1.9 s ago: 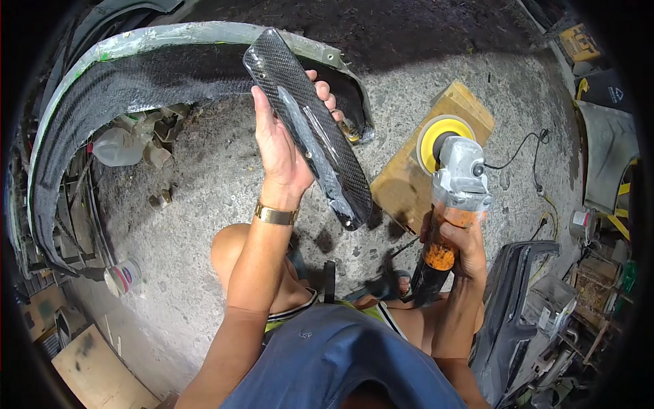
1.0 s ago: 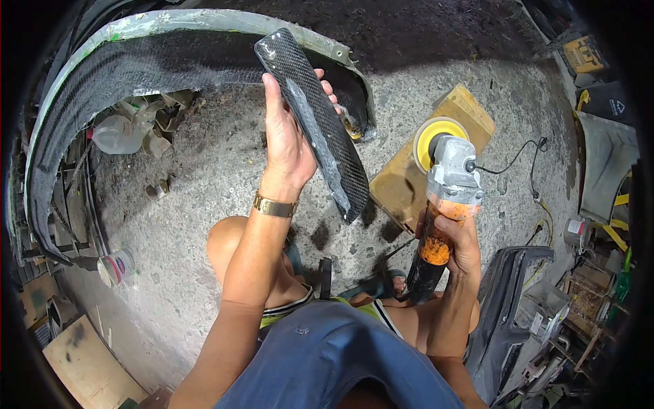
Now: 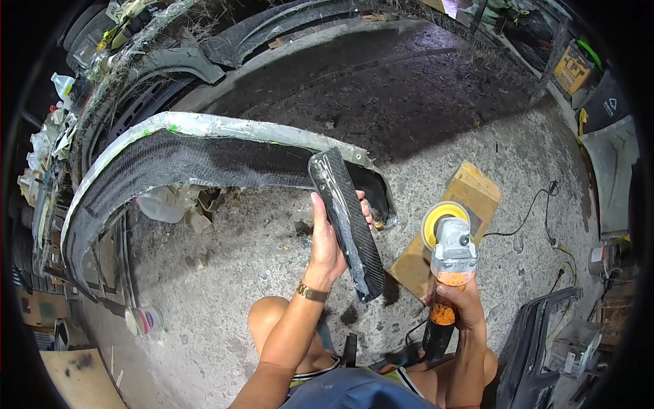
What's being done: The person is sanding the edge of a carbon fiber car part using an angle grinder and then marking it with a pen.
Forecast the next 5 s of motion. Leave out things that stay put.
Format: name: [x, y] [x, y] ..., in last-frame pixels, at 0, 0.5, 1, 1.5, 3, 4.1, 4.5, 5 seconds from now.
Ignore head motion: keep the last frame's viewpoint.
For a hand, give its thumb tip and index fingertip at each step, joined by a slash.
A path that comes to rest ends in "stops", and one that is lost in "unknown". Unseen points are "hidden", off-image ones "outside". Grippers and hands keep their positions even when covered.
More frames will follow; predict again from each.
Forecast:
narrow black carbon fiber part: [347, 223] [379, 258] [394, 315] [398, 313] stops
orange and gray angle grinder with yellow disc: [451, 270] [460, 276] [440, 305] [423, 315] [421, 306] stops
left hand: [310, 191]/[361, 192] [362, 221]/[392, 237] [392, 285]/[407, 303] [394, 289]/[412, 299] [398, 285]/[418, 295] stops
right hand: [439, 286]/[440, 269] [438, 301]/[439, 281] [421, 320]/[426, 306] [404, 326]/[413, 319] [405, 316]/[413, 305] stops

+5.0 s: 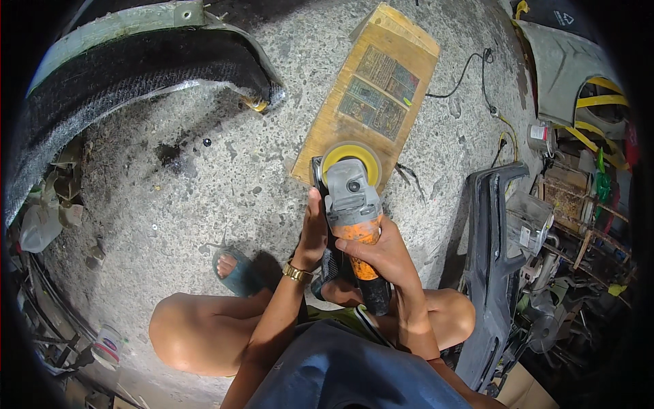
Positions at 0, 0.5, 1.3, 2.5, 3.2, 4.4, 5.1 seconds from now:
left hand: [309, 185]/[345, 186] [311, 185]/[345, 186] [309, 195]/[332, 187] [318, 190]/[337, 188] [306, 184]/[339, 186] [312, 188]/[342, 201] [341, 203]/[329, 193]

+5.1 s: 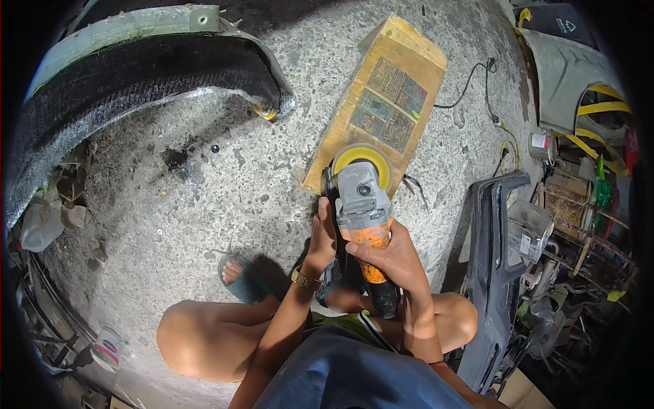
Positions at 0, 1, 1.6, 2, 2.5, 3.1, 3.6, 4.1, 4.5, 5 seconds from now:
left hand: [349, 213]/[337, 203] [319, 194]/[350, 200] [322, 196]/[348, 200] [323, 197]/[345, 202] [324, 198]/[344, 204] [320, 199]/[344, 197] [321, 198]/[349, 199] stops

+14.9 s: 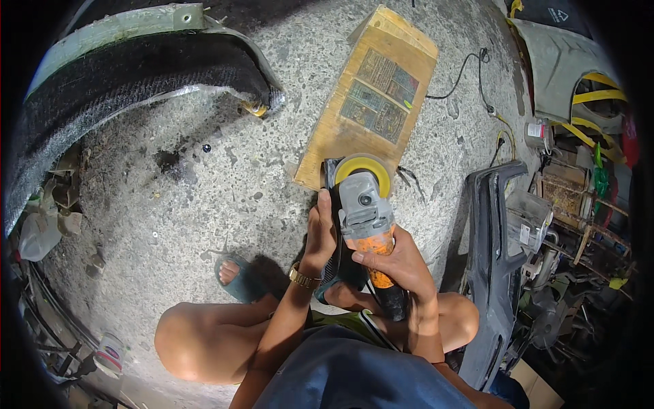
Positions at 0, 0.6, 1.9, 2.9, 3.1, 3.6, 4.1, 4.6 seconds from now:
narrow black carbon fiber part: [338, 226] [338, 226] [339, 226] [326, 224] [324, 229] stops
orange and gray angle grinder with yellow disc: [370, 228] [369, 227] [374, 226] [394, 231] [378, 235] [363, 231] stops
left hand: [319, 188]/[347, 199] [320, 189]/[346, 201] [319, 188]/[340, 205] [304, 190]/[341, 208] [306, 192]/[339, 207] [306, 197]/[328, 205] [305, 199]/[328, 215] [305, 200]/[326, 217]
right hand: [353, 256]/[361, 228] [353, 255]/[361, 227] [358, 254]/[363, 225] [374, 259]/[375, 233] [363, 264]/[361, 239] [349, 258]/[352, 232] [343, 258]/[351, 229] [344, 258]/[350, 227]

